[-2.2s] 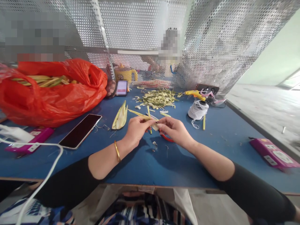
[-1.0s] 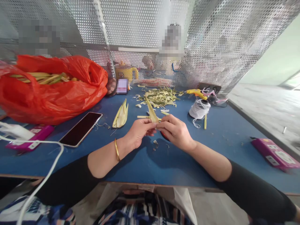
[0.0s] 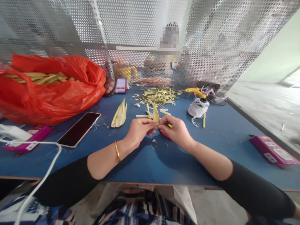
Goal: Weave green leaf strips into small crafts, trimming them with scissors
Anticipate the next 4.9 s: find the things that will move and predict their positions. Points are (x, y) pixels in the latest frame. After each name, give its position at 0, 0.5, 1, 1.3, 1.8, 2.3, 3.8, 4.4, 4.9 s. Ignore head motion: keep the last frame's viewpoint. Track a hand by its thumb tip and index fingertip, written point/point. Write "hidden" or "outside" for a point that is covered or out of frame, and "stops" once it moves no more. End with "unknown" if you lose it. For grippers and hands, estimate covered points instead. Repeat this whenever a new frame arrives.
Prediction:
folded yellow-green leaf: (156, 115) (158, 113) (151, 111) (154, 113) (160, 113) (163, 114) (156, 114) (154, 113) (154, 112)

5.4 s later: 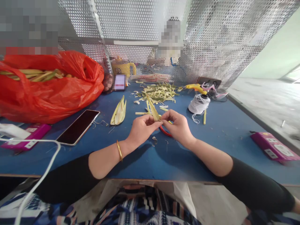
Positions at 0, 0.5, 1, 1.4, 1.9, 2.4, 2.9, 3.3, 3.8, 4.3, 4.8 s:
left hand: (162, 123)/(158, 125) (158, 119)/(157, 122) (158, 120)/(158, 121) (162, 121)/(159, 123) (158, 119)/(157, 121) (160, 121)/(160, 122) (158, 119)/(156, 120) (160, 121)/(159, 121) (158, 117)/(158, 121) (160, 121)/(160, 122) (158, 119)/(157, 121)

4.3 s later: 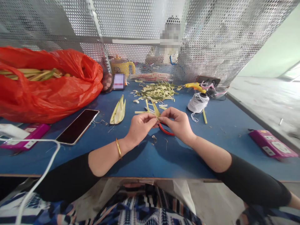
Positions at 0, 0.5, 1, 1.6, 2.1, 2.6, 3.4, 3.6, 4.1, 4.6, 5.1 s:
folded yellow-green leaf: (157, 112) (155, 114) (156, 113) (155, 114) (157, 114) (156, 115) (158, 116) (159, 116) (158, 116) (157, 113) (153, 100)
red and yellow scissors: (164, 129) (164, 129) (164, 129) (164, 129) (164, 129) (164, 129) (164, 129) (164, 129) (164, 129) (164, 124) (176, 105)
left hand: (159, 119)/(159, 120) (157, 117)/(157, 120) (159, 120)/(159, 120) (157, 119)/(156, 119) (159, 119)/(159, 120) (157, 118)/(157, 118) (159, 116)/(157, 118) (160, 118)/(156, 118) (161, 117)/(157, 120) (156, 114)/(155, 116) (152, 99)/(154, 101)
right hand: (160, 117)/(162, 120) (159, 118)/(159, 120) (159, 118)/(162, 119) (158, 119)/(159, 122) (159, 117)/(162, 119) (158, 118)/(160, 121) (155, 120)/(160, 121) (155, 119)/(161, 120) (156, 119)/(161, 121) (168, 126)/(165, 119) (170, 111)/(169, 105)

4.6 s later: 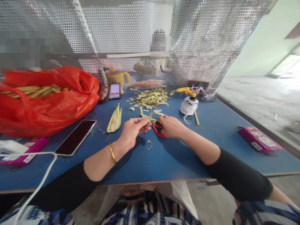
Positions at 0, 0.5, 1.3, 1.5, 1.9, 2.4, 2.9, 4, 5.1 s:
folded yellow-green leaf: (150, 119) (146, 107) (143, 107) (143, 108) (143, 108) (145, 107) (150, 112) (151, 114) (153, 116)
red and yellow scissors: (158, 129) (167, 110) (162, 119) (162, 119) (161, 119) (163, 121) (163, 133) stops
left hand: (149, 120)/(148, 122) (145, 106)/(146, 108) (144, 108)/(145, 108) (145, 108)/(144, 109) (145, 108)/(144, 109) (144, 106)/(144, 108) (149, 111)/(149, 112) (149, 112)/(150, 113) (152, 114)/(152, 116)
right hand: (162, 130)/(160, 123) (162, 116)/(161, 110) (155, 124)/(155, 118) (155, 124)/(155, 121) (155, 123)/(156, 124) (160, 122)/(164, 121) (185, 109)/(185, 111) (192, 116)/(194, 118) (184, 106)/(192, 98)

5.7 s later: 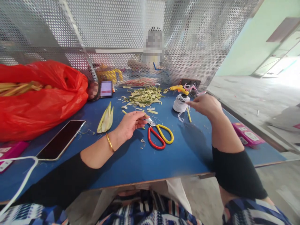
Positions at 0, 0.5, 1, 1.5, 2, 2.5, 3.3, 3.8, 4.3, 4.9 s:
folded yellow-green leaf: (146, 115) (146, 116) (147, 115) (147, 115) (145, 115) (145, 119) (139, 118) (136, 116) stops
red and yellow scissors: (157, 131) (157, 131) (157, 131) (157, 131) (157, 131) (157, 131) (157, 131) (157, 131) (155, 130) (170, 143)
left hand: (145, 113)/(146, 115) (145, 114)/(146, 115) (146, 114)/(146, 115) (146, 114)/(146, 116) (144, 113)/(145, 115) (143, 117)/(145, 118) (141, 118)/(139, 120) (138, 116)/(133, 117) (135, 113)/(130, 114) (138, 115)/(133, 117)
right hand: (184, 104)/(190, 109) (197, 112)/(196, 115) (198, 106)/(197, 106) (184, 108)/(188, 114) (204, 100)/(203, 103) (207, 92)/(203, 99) (171, 100)/(183, 97) (179, 102)/(182, 93) (165, 141)/(160, 131) (170, 132)/(168, 142)

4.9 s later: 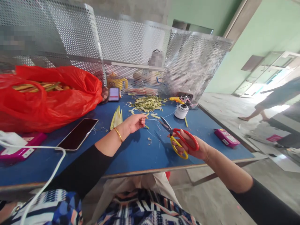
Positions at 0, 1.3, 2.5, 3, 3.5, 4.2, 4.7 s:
folded yellow-green leaf: (146, 116) (147, 119) (153, 116) (154, 118) (159, 116) (157, 116) (149, 119)
cut length of white string: hidden (158, 120) (157, 135) stops
narrow green leaf strip: (146, 115) (146, 115) (146, 115) (146, 115) (141, 120) (149, 122) (152, 123)
left hand: (147, 117)/(145, 117) (146, 113)/(146, 115) (155, 117)/(153, 118) (153, 117)/(153, 119) (143, 118)/(137, 120) (154, 118)/(153, 121) (156, 120)/(155, 120)
right hand: (175, 129)/(172, 137) (144, 123)/(147, 124) (155, 116)/(154, 117) (155, 119)/(155, 120) (159, 116)/(159, 118) (157, 115)/(158, 117) (156, 118)/(155, 121)

